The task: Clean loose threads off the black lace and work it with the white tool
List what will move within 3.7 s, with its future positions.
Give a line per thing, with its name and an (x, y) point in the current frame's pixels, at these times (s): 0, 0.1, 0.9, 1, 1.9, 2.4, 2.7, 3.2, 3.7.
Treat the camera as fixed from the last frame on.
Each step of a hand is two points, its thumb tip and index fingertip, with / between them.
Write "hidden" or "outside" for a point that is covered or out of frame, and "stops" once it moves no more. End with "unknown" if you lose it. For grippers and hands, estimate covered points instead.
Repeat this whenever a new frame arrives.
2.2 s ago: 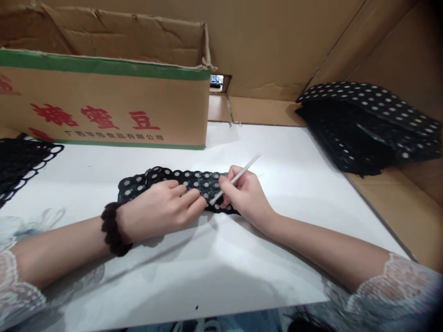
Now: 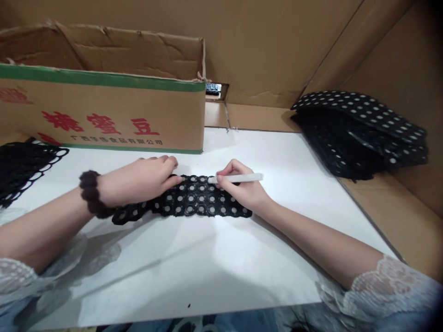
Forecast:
white pen-shaped tool: (236, 179) (235, 180) (236, 182) (236, 183) (237, 180) (240, 184) (236, 190) (227, 204) (240, 187)
left hand: (182, 180)/(175, 176) (175, 177)/(163, 179) (200, 183)/(201, 179) (200, 180)/(200, 179) (198, 178)/(197, 179) (202, 188)/(205, 177) (201, 188)/(193, 187) (202, 187)/(189, 191) (202, 185)/(194, 183)
right hand: (219, 177)/(225, 179) (220, 179)/(224, 179) (219, 178)/(219, 188) (219, 179)/(218, 189) (220, 178)/(223, 188) (223, 181)/(227, 191) (217, 187)/(224, 195) (210, 190)/(214, 196) (220, 186)/(228, 193)

